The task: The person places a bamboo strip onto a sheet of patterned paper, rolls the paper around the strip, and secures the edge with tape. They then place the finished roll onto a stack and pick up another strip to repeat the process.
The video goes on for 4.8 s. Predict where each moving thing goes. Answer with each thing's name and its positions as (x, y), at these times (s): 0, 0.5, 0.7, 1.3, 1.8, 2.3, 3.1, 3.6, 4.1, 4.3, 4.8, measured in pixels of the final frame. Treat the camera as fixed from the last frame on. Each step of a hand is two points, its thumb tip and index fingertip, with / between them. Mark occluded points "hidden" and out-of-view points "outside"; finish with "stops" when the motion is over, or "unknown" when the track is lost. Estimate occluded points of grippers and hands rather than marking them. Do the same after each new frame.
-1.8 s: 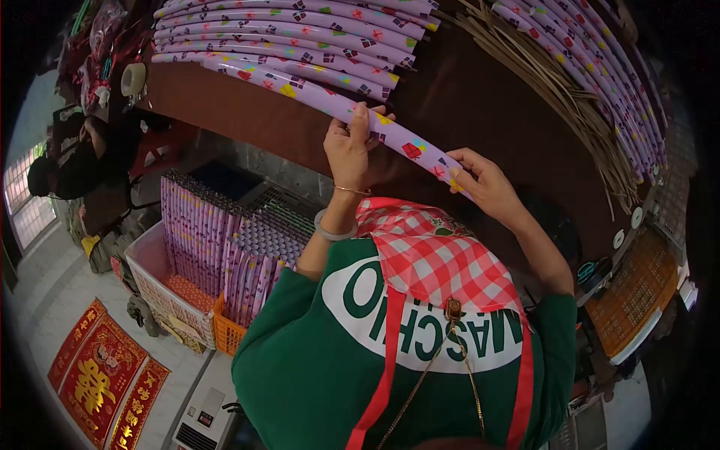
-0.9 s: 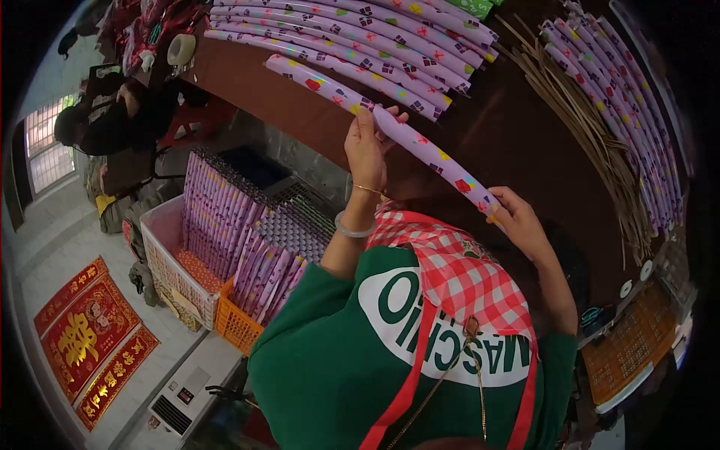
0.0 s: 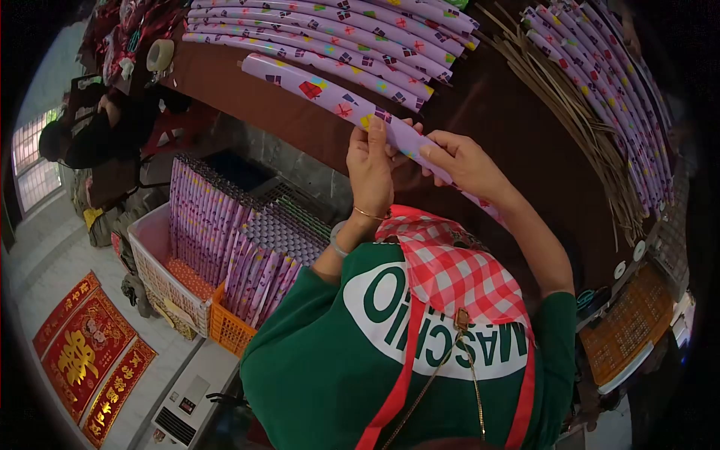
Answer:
purple patterned paper roll: (380, 121) (397, 140) (404, 145) (410, 159) (405, 162) (404, 165) (402, 166) (401, 165) (420, 183) (422, 188) (410, 180)
left hand: (371, 119)/(386, 122) (326, 107)/(348, 104) (330, 107)/(351, 105) (323, 113)/(344, 111) (316, 122)/(338, 114) (312, 127)/(336, 119) (310, 128)/(335, 121) (309, 127)/(336, 122) (297, 124)/(321, 122) (288, 126)/(310, 122) (289, 128)/(310, 120)
right hand: (425, 149)/(420, 155) (480, 188)/(462, 183) (475, 195)/(460, 185) (485, 209)/(467, 190) (481, 209)/(465, 193) (482, 211)/(465, 194) (481, 210)/(463, 195) (472, 209)/(459, 193) (487, 213)/(470, 215) (502, 215)/(483, 224) (485, 224)/(469, 213)

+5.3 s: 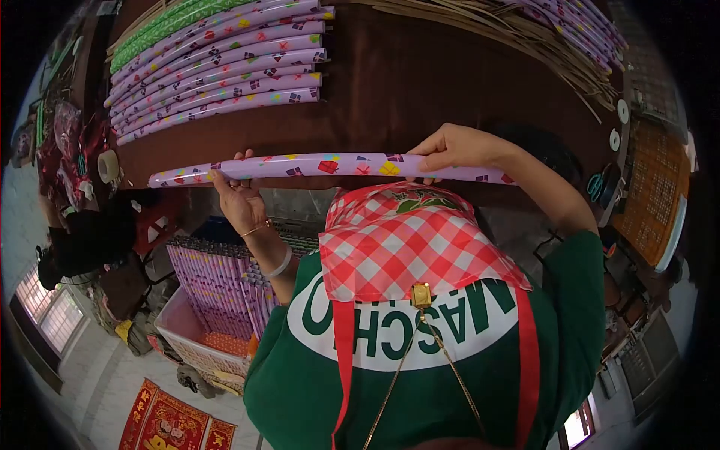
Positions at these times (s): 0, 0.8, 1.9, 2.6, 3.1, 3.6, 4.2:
curled purple patterned paper sheet: hidden hidden hidden (297, 324) (284, 326) (226, 335) (265, 47)
left hand: (209, 174)/(228, 159) (212, 176)/(231, 162) (203, 144)/(208, 132) (295, 293)/(296, 296) (272, 301)/(285, 296) (194, 252)/(195, 239) (500, 134)/(480, 116)
right hand: (420, 166)/(407, 165) (411, 168)/(408, 168) outside (265, 69)/(251, 62) (334, 85)/(322, 76) (411, 63)/(393, 45) (598, 46)/(623, 30)

